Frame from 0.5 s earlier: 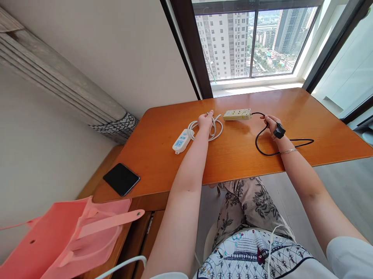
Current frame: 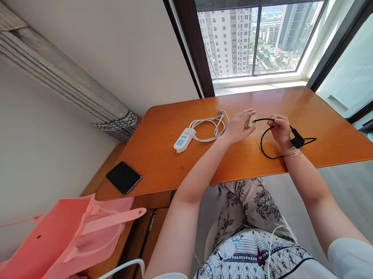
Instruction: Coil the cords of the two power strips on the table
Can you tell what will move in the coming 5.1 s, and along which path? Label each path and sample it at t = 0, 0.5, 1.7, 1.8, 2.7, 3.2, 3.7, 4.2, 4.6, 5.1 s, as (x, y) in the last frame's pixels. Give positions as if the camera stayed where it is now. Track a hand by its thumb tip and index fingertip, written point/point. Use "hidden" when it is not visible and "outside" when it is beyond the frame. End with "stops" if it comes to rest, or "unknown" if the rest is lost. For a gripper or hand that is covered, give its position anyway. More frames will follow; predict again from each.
yellowed power strip with black cord: (249, 122) (237, 143) (187, 147) (187, 147) (206, 156) (213, 155) (227, 147) (238, 160) stops
left hand: (252, 125)/(254, 114) (249, 113)/(244, 127) (159, 123)/(169, 127) (158, 124)/(168, 128) (185, 119)/(194, 126) (189, 118)/(198, 124) (207, 114)/(210, 124) (229, 125)/(227, 132) (233, 125)/(235, 132) (229, 123)/(237, 128)
right hand: (273, 117)/(271, 125) (275, 108)/(264, 119) (326, 106)/(313, 116) (326, 106)/(313, 116) (246, 120)/(246, 119) (234, 137)/(234, 136) (233, 136)/(227, 136) (236, 136)/(232, 128) (237, 135)/(231, 130) (237, 128)/(236, 116)

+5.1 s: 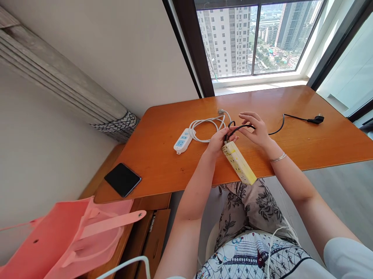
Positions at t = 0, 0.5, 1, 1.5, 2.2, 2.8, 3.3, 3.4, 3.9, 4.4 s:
yellowed power strip with black cord: (239, 163) (235, 170) (235, 173) (234, 168) (226, 176) (236, 156) (235, 150) (235, 150) (239, 149) (242, 150)
left hand: (230, 123)/(238, 128) (239, 130)/(240, 136) (244, 135)/(242, 139) (235, 127)/(234, 134) (239, 132)/(235, 140) (213, 115)/(216, 127) (207, 115)/(211, 125) (207, 115)/(211, 126) (207, 116)/(214, 128) (217, 116)/(219, 127)
right hand: (238, 128)/(237, 116) (239, 125)/(242, 130) (238, 128)/(240, 132) (243, 128)/(239, 126) (246, 123)/(244, 131) (242, 127)/(240, 125) (245, 125)/(242, 125) (244, 126)/(241, 126) (241, 128)/(238, 122) (243, 129)/(238, 130)

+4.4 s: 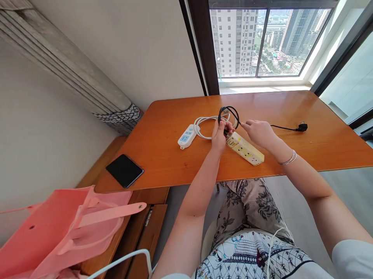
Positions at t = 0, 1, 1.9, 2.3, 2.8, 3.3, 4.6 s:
yellowed power strip with black cord: (245, 149) (244, 146) (247, 152) (245, 159) (240, 163) (243, 161) (242, 150)
left hand: (224, 114)/(225, 125) (217, 115)/(219, 127) (228, 117)/(229, 124) (234, 118)/(236, 125) (230, 116)/(227, 129) (231, 118)/(231, 127) (212, 118)/(217, 125)
right hand: (248, 129)/(242, 129) (270, 134)/(267, 130) (233, 126)/(227, 122) (232, 123)/(229, 118) (245, 116)/(241, 124) (246, 119)/(249, 125) (248, 138)/(241, 122)

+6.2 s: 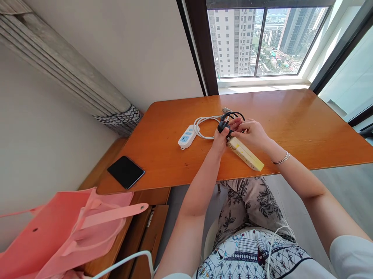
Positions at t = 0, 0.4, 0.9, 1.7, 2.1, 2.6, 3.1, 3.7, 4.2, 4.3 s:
yellowed power strip with black cord: (245, 153) (244, 154) (243, 156) (242, 150) (251, 140) (251, 134) stops
left hand: (225, 119)/(229, 123) (225, 118)/(224, 127) (227, 120)/(228, 125) (227, 116)/(223, 123) (234, 120)/(230, 126) (240, 125)/(240, 131) (244, 131)/(234, 126) (245, 138)/(236, 125) (247, 140)/(238, 129) (247, 140)/(238, 129)
right hand: (230, 133)/(236, 137) (242, 121)/(245, 112) (243, 131)/(243, 128) (248, 163)/(245, 150) (256, 141)/(261, 130) (251, 129)/(247, 130) (252, 130)/(252, 128) (251, 130)/(251, 132) (254, 132)/(255, 132) (254, 132)/(255, 132)

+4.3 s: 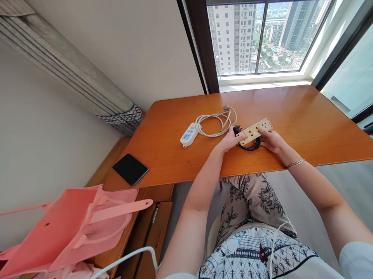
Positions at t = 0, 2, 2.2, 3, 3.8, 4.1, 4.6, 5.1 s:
yellowed power strip with black cord: (254, 132) hidden (292, 104) stops
left hand: (249, 137)/(240, 127) (245, 137)/(242, 126) (245, 138)/(243, 126) (246, 138)/(244, 127) (245, 139)/(244, 129) (245, 139)/(245, 128) (228, 128)/(226, 118) (236, 129)/(238, 125)

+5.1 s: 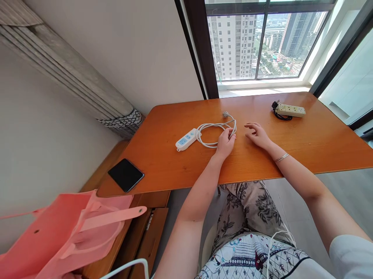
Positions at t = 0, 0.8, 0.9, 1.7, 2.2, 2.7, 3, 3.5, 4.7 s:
white and blue power strip with white cord: (186, 139) (190, 141) (191, 140) (204, 144) (205, 146) (197, 146) stops
left hand: (234, 134)/(236, 131) (212, 126)/(214, 123) (202, 128)/(202, 125) (228, 141)/(229, 138) (231, 136)/(230, 132) (225, 134)/(223, 132) (224, 135)/(222, 135) (234, 141)/(233, 132) (233, 140)/(233, 144)
right hand: (246, 134)/(243, 127) (237, 145)/(237, 143) (237, 143)/(237, 142) (297, 105)/(289, 110) (270, 117)/(269, 116) (258, 133)/(258, 134) (253, 136)/(253, 138) (228, 141)/(232, 140) (232, 146)/(228, 145)

